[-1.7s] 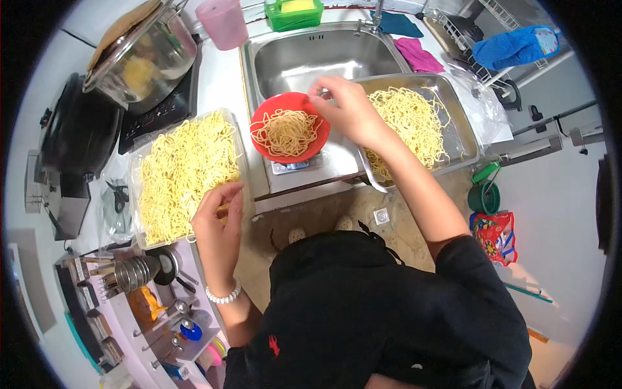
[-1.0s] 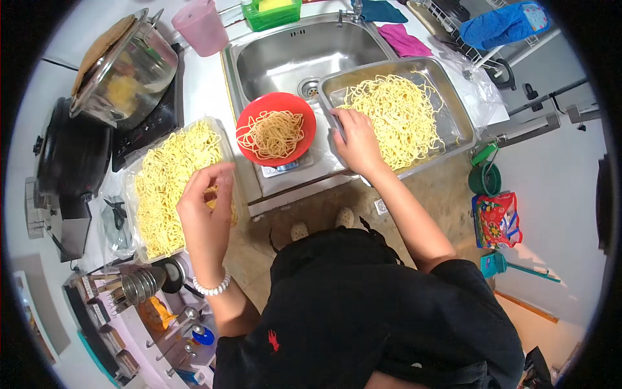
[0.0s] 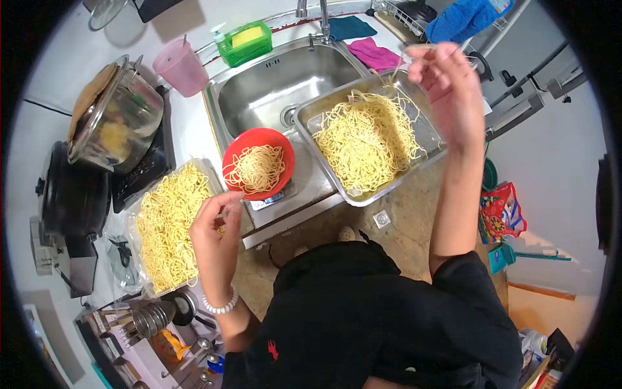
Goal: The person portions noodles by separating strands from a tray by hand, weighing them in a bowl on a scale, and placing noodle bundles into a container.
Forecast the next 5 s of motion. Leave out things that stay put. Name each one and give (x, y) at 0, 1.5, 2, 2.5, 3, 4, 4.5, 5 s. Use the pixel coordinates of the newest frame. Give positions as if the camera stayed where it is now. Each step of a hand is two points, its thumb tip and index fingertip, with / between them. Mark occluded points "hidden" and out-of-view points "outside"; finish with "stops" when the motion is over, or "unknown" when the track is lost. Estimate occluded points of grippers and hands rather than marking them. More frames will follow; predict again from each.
bundle of yellow noodles: (257, 168) (257, 168) (266, 164) (267, 158) (270, 156) (134, 230) (148, 209) hidden
left hand: (237, 207)/(239, 197) (215, 228)/(215, 220) (259, 177)/(243, 149) (269, 166)/(268, 160) (277, 170)/(259, 151) (119, 224)/(121, 219) (148, 219)/(141, 207) (141, 223)/(139, 226)
right hand: (440, 48)/(429, 50) (320, 165)/(309, 139) (321, 165)/(308, 140) stops

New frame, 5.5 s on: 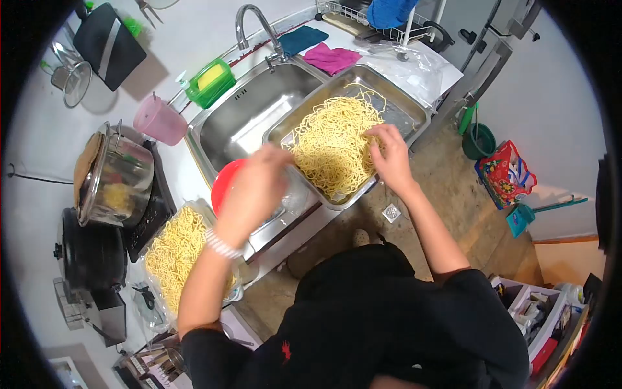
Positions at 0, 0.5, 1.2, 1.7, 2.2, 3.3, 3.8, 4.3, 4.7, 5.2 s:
bundle of yellow noodles: hidden (354, 110) (354, 113) (372, 41) (393, 21) hidden hidden (138, 113) (236, 194) (243, 193)
left hand: (280, 184)/(291, 162) (338, 123)/(340, 100) (341, 126)/(340, 104) (354, 10)/(344, 9) outside unknown
right hand: (374, 145)/(369, 136) (388, 134)/(385, 123) (407, 121)/(403, 116) (402, 121)/(398, 115) (407, 94)/(406, 86) unknown

